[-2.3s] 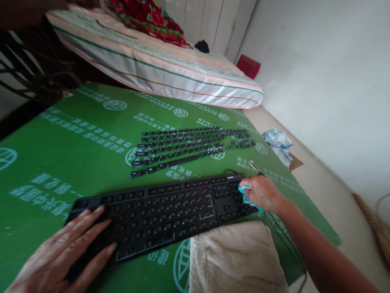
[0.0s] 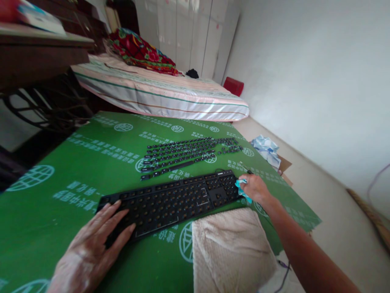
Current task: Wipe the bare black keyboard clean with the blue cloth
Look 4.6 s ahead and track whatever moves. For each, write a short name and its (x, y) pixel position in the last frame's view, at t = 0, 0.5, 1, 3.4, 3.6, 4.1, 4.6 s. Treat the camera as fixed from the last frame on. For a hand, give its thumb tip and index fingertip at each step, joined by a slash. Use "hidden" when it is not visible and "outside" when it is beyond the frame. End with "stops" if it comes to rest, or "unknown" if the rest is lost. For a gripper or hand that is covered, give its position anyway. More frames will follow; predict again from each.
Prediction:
blue cleaning cloth: (242, 190) (241, 185) (243, 188) (245, 195) (246, 197) (241, 196) (241, 198)
left hand: (122, 233)/(130, 215) (123, 231)/(130, 213) (122, 231)/(129, 212) (132, 229)/(129, 209) stops
right hand: (243, 184)/(238, 182) (242, 181)/(237, 180) (245, 185)/(240, 184) (245, 191)/(238, 189) (245, 194)/(238, 191) (240, 193)/(235, 191) (240, 193)/(238, 194)

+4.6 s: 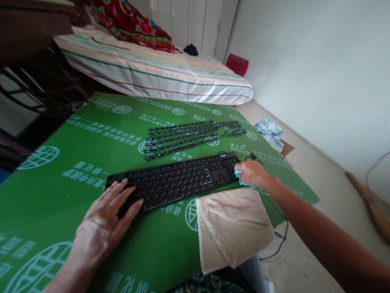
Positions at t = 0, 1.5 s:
left hand: (138, 207)/(133, 187) (130, 208)/(137, 192)
right hand: (241, 173)/(238, 175) (239, 178)/(236, 183)

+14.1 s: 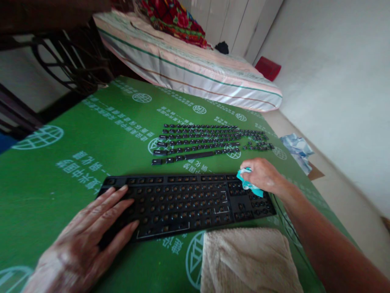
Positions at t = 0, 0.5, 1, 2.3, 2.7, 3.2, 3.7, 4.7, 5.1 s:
blue cleaning cloth: (248, 181) (244, 185) (246, 184) (252, 185) (243, 191) (240, 195) (244, 192) (250, 215) (249, 218)
right hand: (245, 174)/(242, 177) (244, 175)/(240, 176) (245, 175)/(242, 178) (250, 175)/(248, 179) (241, 182)/(236, 184) (238, 184)/(234, 184) (239, 185)/(238, 186) (250, 201)/(246, 202) (250, 206)/(244, 206)

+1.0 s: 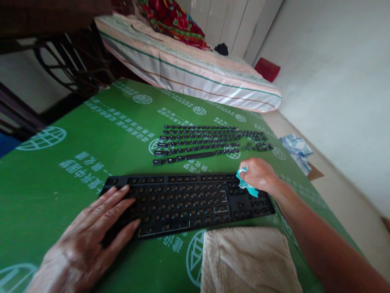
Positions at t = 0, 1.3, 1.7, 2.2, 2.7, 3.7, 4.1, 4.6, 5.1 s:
blue cleaning cloth: (246, 184) (252, 185) (243, 191) (240, 194) (244, 192) (250, 214) (249, 218) (243, 218) (227, 213)
left hand: (131, 232)/(133, 198) (129, 231)/(133, 199) (134, 229)/(135, 199) (133, 231)/(135, 198) (134, 231)/(135, 199) (134, 230)/(137, 197) (135, 226)/(135, 200) (128, 225)/(132, 197) (130, 223)/(133, 198)
right hand: (245, 175)/(242, 178) (250, 175)/(248, 179) (241, 182)/(236, 184) (238, 184)/(234, 184) (239, 185)/(238, 186) (250, 201)/(246, 202) (250, 205)/(244, 206) (244, 205)/(239, 206) (228, 195)/(226, 193)

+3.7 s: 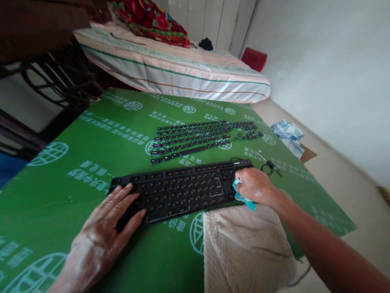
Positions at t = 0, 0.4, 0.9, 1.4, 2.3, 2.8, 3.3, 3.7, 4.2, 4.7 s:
blue cleaning cloth: (243, 196) (242, 199) (236, 200) (222, 198) (222, 199) (223, 202) (224, 204) (238, 195) (225, 209) (229, 214)
right hand: (241, 185)/(239, 187) (241, 189)/(237, 190) (236, 188)/(232, 190) (221, 182)/(220, 181) (221, 184)/(222, 186) (224, 185)/(221, 184) (224, 189)/(220, 188) (238, 184)/(232, 183) (224, 192)/(222, 190) (227, 198)/(224, 196)

